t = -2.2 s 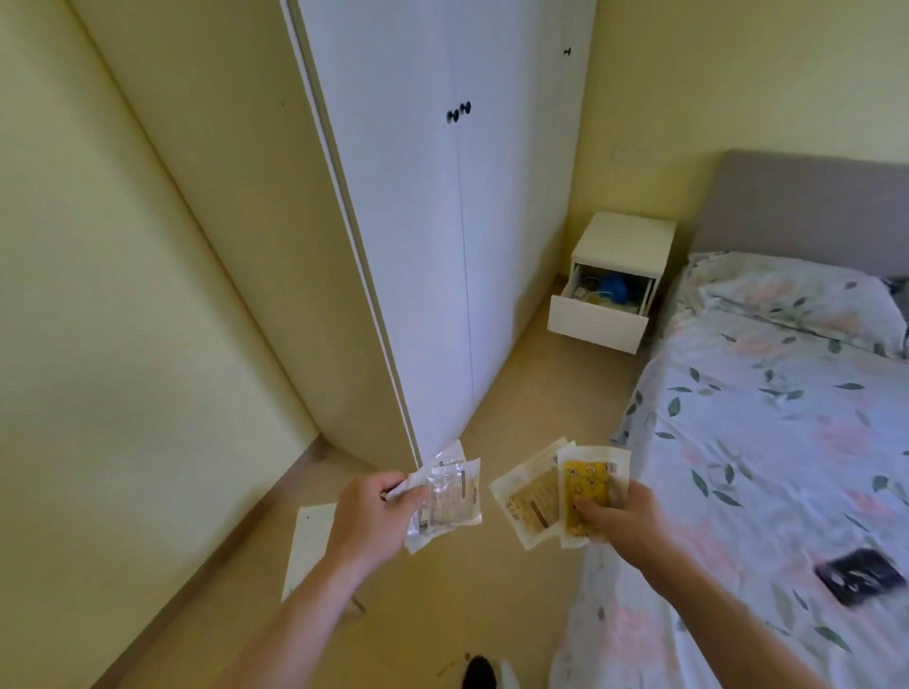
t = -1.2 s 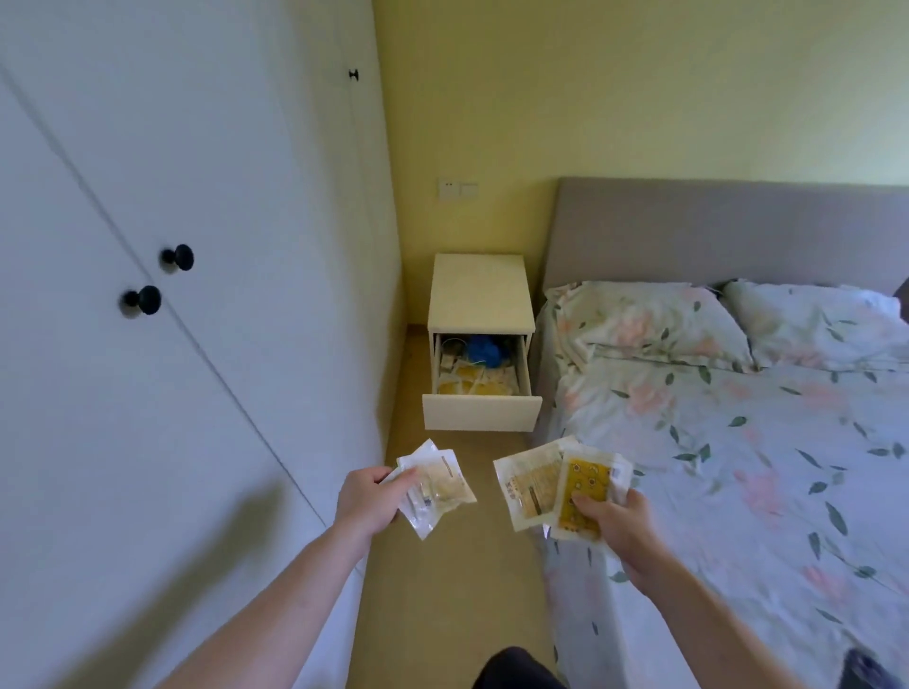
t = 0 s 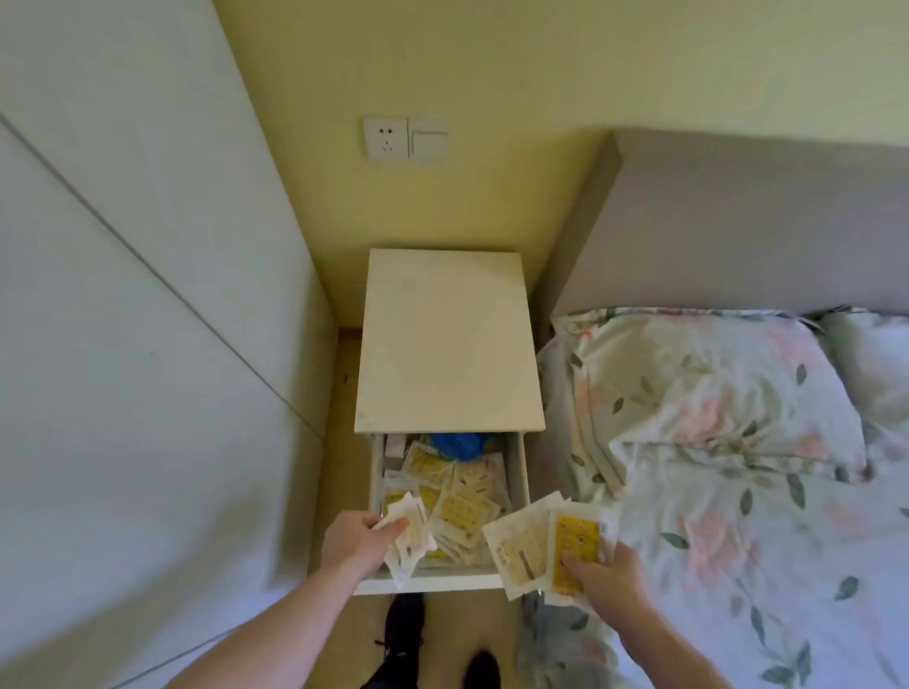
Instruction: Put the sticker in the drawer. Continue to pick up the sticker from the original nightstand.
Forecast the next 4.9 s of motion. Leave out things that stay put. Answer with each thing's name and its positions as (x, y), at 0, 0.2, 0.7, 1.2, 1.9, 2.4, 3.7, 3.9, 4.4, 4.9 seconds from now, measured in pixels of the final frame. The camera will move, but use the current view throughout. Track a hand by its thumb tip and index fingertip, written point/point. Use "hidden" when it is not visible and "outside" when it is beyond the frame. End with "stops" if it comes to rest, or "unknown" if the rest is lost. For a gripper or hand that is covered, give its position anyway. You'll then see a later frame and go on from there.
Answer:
bunch of white-backed sticker packets: (406, 536) (417, 503) (426, 496) (419, 493) (419, 493) hidden hidden hidden hidden hidden
bunch of yellow and white sticker packets: (551, 547) (524, 510) (506, 508) (464, 488) (468, 488) (434, 482) hidden hidden hidden hidden
left hand: (405, 518)/(394, 543) (414, 498)/(405, 511) (412, 506)/(415, 506) (375, 511)/(387, 501) (378, 522)/(389, 515) (399, 529)/(410, 520) unknown
right hand: (561, 559)/(568, 552) (533, 521)/(547, 519) (520, 524)/(524, 522) (473, 500)/(474, 493) (476, 502)/(479, 488) (498, 552)/(505, 517) unknown

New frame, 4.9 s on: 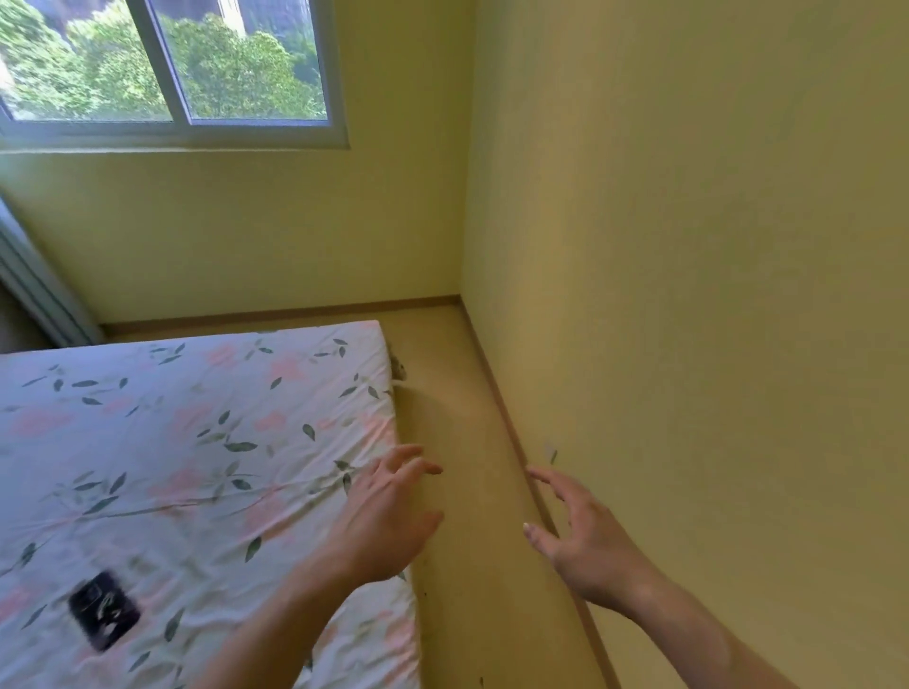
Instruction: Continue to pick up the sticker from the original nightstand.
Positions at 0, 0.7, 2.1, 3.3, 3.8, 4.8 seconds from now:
left hand: (445, 507)/(443, 463) (387, 327)/(375, 309) (314, 164)/(303, 157) (148, 169)/(133, 165) (33, 158)/(17, 156) outside
right hand: (523, 525)/(524, 468) (435, 291)/(427, 261) (342, 148)/(329, 137) (158, 149)/(137, 142) (53, 148)/(32, 142) outside

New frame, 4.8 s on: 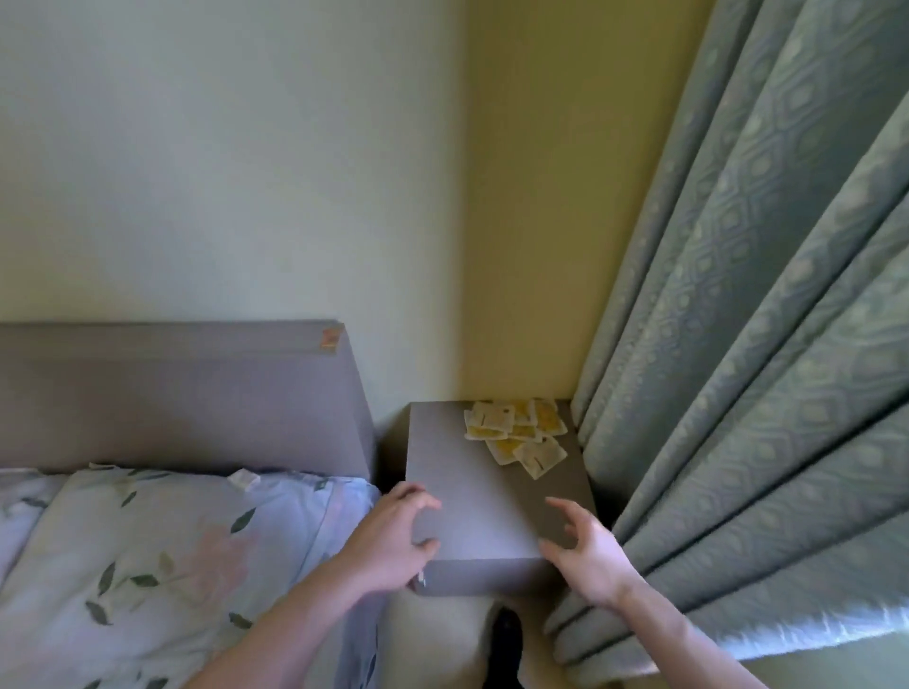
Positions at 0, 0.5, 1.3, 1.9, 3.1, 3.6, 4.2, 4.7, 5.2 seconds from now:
bunch of white-backed sticker packets: (489, 420) (489, 420) (493, 421) (485, 433) (459, 450) (453, 449) (447, 441) (453, 432) (482, 443)
bunch of yellow and white sticker packets: (534, 445) (534, 445) (553, 425) (542, 433) (518, 445) (513, 444) (512, 438) (518, 451) (556, 439)
left hand: (439, 542)/(441, 508) (481, 441)/(478, 424) (481, 433)/(486, 409) (479, 439)/(475, 426) (457, 452)/(455, 446) (456, 439)/(451, 443) (449, 438)/(446, 431) (453, 425)/(451, 415) (484, 421)/(501, 423)
right hand: (544, 546)/(546, 501) (536, 439)/(551, 425) (549, 417)/(551, 420) (542, 428)/(559, 417) (517, 441)/(521, 444) (511, 439)/(513, 443) (514, 433)/(517, 437) (520, 445)/(528, 452) (558, 434)/(557, 434)

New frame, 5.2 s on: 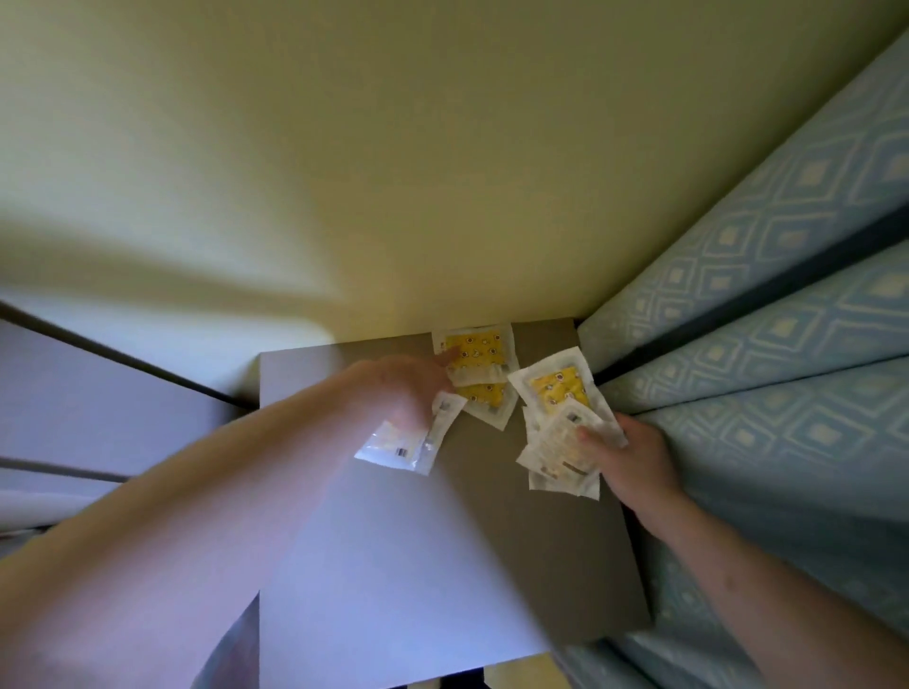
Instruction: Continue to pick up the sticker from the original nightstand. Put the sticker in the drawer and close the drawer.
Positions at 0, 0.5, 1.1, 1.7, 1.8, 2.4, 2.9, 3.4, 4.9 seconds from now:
bunch of white-backed sticker packets: (415, 433) (414, 450) (372, 476) (293, 484) (277, 493) outside hidden hidden hidden
bunch of yellow and white sticker packets: (567, 426) (556, 434) (547, 462) (462, 417) (457, 426) (544, 652) hidden hidden hidden
left hand: (414, 402)/(451, 394) (415, 422)/(469, 386) (357, 467)/(387, 420) (276, 490)/(272, 477) (270, 493)/(263, 460) outside unknown
right hand: (575, 427)/(571, 421) (565, 436)/(563, 424) (564, 461)/(556, 449) (470, 402)/(471, 402) (472, 416)/(473, 418) (566, 641)/(579, 659) unknown

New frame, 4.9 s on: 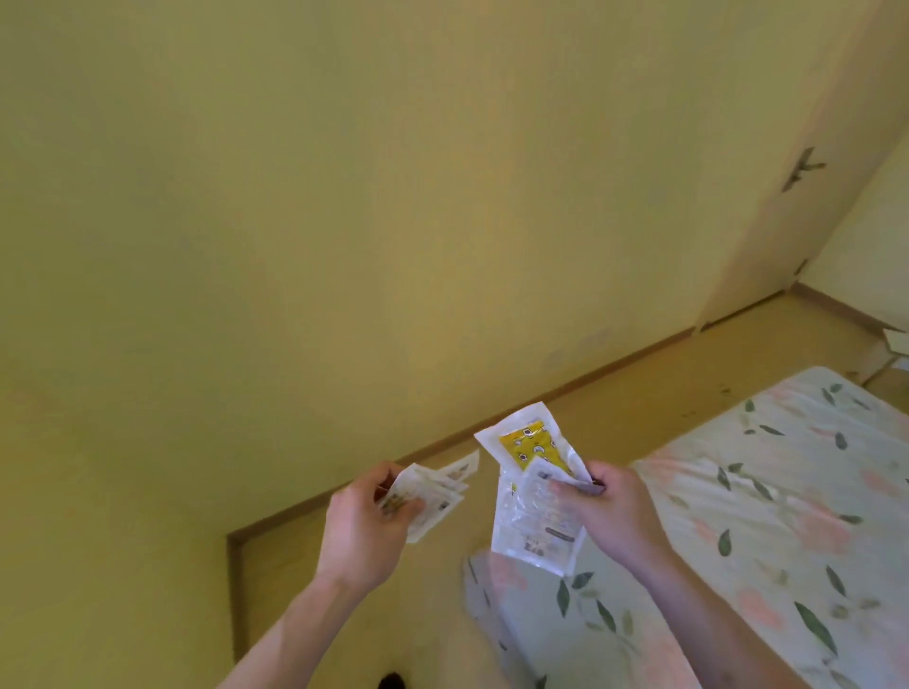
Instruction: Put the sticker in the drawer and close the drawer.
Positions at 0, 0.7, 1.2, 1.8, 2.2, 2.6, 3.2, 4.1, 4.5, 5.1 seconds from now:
bunch of white-backed sticker packets: (430, 496) (478, 282) (571, 217) (705, 194) (787, 176) (862, 164) outside outside outside outside
bunch of yellow and white sticker packets: (535, 487) (533, 299) (612, 237) (739, 226) (830, 194) (890, 184) outside outside outside outside
left hand: (424, 505)/(417, 506) (475, 277)/(476, 268) (572, 218)/(571, 210) (701, 196)/(698, 189) (785, 176)/(788, 169) (859, 166)/(860, 158) outside outside outside outside
right hand: (559, 493)/(562, 499) (545, 297)/(544, 292) (621, 236)/(622, 233) (747, 230)/(743, 230) (841, 192)/(836, 196) (898, 185)/(896, 184) outside outside outside outside

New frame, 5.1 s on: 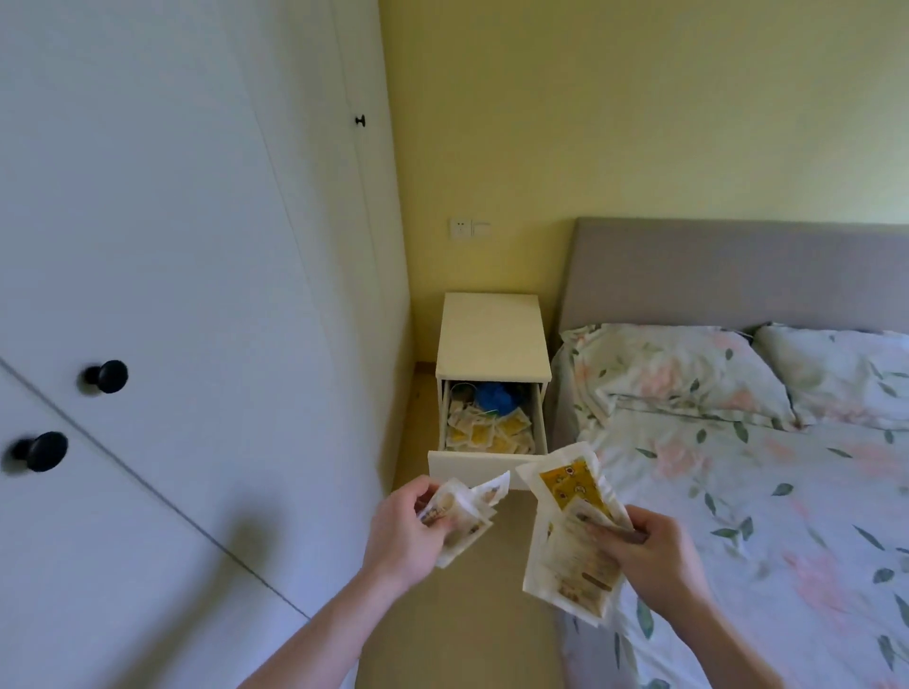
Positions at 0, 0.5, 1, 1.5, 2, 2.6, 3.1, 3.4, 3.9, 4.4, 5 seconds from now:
bunch of white-backed sticker packets: (462, 516) (495, 398) (484, 379) (484, 413) (475, 417) (480, 406) (487, 405) (491, 403) hidden hidden hidden
bunch of yellow and white sticker packets: (575, 530) (591, 404) (559, 384) (541, 413) (540, 416) (540, 414) (502, 407) (521, 422) (500, 413) (503, 424) (500, 421)
left hand: (462, 516)/(455, 507) (499, 391)/(493, 382) (485, 370)/(482, 364) (485, 403)/(484, 397) (476, 403)/(476, 412) (469, 396)/(463, 396) (449, 424)/(447, 421) (450, 425)/(450, 422) (455, 423)/(458, 421) (450, 426)/(453, 422) (448, 438)/(431, 439)
right hand: (590, 528)/(589, 536) (601, 391)/(600, 392) (564, 369)/(563, 368) (543, 400)/(544, 399) (543, 402)/(543, 401) (540, 401)/(543, 401) (507, 395)/(507, 398) (522, 413)/(523, 413) (509, 402)/(504, 403) (508, 409)/(506, 410) (535, 441)/(556, 442)

